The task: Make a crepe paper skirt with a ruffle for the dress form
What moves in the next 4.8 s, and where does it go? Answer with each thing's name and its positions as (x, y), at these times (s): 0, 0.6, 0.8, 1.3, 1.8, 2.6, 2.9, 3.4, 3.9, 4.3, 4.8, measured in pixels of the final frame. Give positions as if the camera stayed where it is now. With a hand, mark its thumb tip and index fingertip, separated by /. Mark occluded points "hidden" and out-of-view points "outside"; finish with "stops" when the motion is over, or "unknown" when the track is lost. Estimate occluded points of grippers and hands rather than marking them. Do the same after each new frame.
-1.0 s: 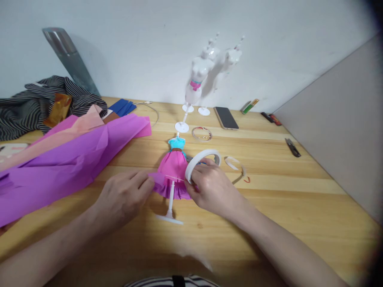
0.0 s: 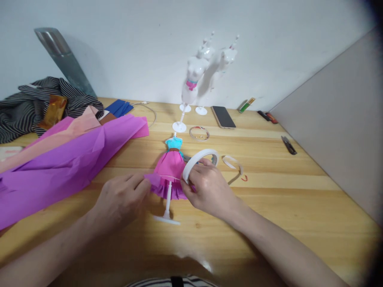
white double-sided tape roll: (199, 163) (198, 164) (198, 164) (197, 164) (197, 163) (198, 160) (199, 160) (199, 160) (204, 158) stops
left hand: (145, 184)/(143, 193) (146, 186)/(144, 195) (145, 185)/(143, 195) (150, 188)/(144, 196) (147, 220)/(157, 212) (147, 205)/(153, 189) (161, 195)/(166, 185) (169, 188)/(173, 181) (177, 186)/(183, 182) (185, 183)/(188, 182) (186, 187)/(189, 187)
right hand: (187, 179)/(187, 185) (187, 182)/(187, 186) (186, 181)/(186, 186) (187, 182)/(186, 186) (185, 179)/(186, 184) (184, 176)/(186, 182) (184, 175)/(187, 182) (185, 176)/(188, 182) (188, 173)/(192, 181) (190, 174)/(195, 182) (189, 173)/(198, 181)

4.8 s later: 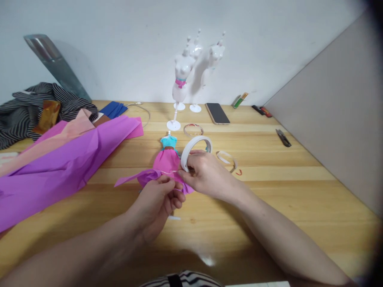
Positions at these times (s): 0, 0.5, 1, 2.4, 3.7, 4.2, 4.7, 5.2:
left hand: (178, 183)/(180, 182) (175, 182)/(177, 180) (174, 181)/(178, 179) (175, 177)/(180, 181) stops

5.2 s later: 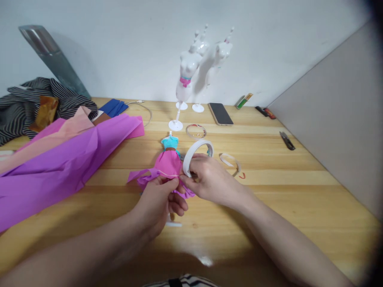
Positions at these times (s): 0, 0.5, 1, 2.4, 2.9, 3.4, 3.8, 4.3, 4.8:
left hand: (178, 179)/(182, 185) (179, 180)/(182, 186) (177, 172)/(183, 182) (176, 172)/(176, 180) (173, 174)/(176, 177) (174, 173)/(174, 179) (174, 175)/(175, 183) (172, 176)/(179, 177) (172, 176)/(176, 180)

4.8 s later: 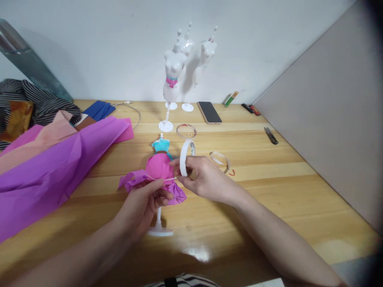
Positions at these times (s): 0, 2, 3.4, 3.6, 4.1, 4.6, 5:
white double-sided tape roll: (187, 157) (138, 223) stops
blue thread snips: hidden (185, 162) (195, 192) (196, 194) (195, 189) (187, 189) (182, 188)
left hand: (163, 181)/(166, 185) (165, 173)/(162, 194) (172, 174)/(167, 189) (173, 176)/(167, 192) (169, 179)/(166, 192) (173, 177)/(166, 192) (171, 177)/(167, 193)
right hand: (182, 177)/(174, 175) (176, 226)/(162, 218) (192, 185)/(194, 205) (188, 185)/(193, 206) (190, 184)/(194, 201) (182, 185)/(190, 200) (179, 184)/(187, 199)

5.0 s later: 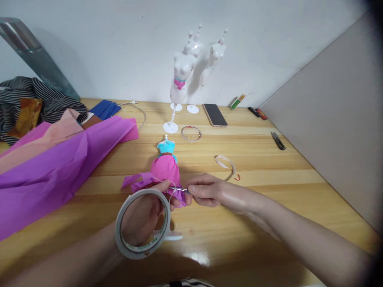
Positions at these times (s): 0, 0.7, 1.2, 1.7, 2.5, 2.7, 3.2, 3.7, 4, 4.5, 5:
white double-sided tape roll: (143, 224) (143, 224) (143, 224) (143, 223) (143, 224) (142, 224) (142, 225) (145, 228) (166, 234) (214, 142) (200, 153)
blue thread snips: (189, 191) (189, 192) (188, 192) (190, 194) (202, 196) (207, 186) (204, 192) (206, 196) stops
left hand: (177, 179)/(172, 195) (176, 178)/(172, 193) (175, 179)/(172, 194) (175, 176)/(171, 194) (174, 182)/(172, 193) (176, 179)/(168, 194) (176, 179)/(170, 194) (174, 178)/(171, 192) (174, 183)/(173, 188) (173, 181)/(172, 187) (174, 181)/(175, 188)
right hand: (185, 187)/(192, 203) (183, 189)/(188, 205) (183, 188)/(187, 204) (185, 190)/(189, 204) (194, 198)/(198, 207) (202, 186)/(196, 183) (208, 201)/(204, 199) (155, 255)/(145, 245) (177, 272)/(160, 259) (209, 152)/(206, 152) (185, 185)/(193, 181)

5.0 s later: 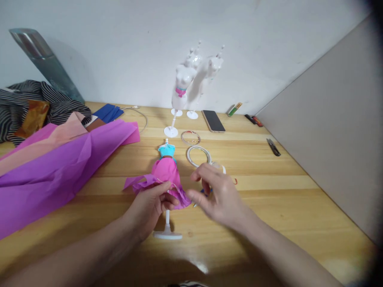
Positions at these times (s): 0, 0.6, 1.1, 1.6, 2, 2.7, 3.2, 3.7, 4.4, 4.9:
right hand: (185, 186)/(192, 182) (181, 195)/(189, 199) (192, 186)/(198, 197) (196, 180)/(198, 187) (186, 187)/(191, 195) (194, 187)/(182, 189) (184, 188)/(184, 193) (184, 190)/(177, 189) (184, 184)/(180, 189) (183, 185)/(177, 184)

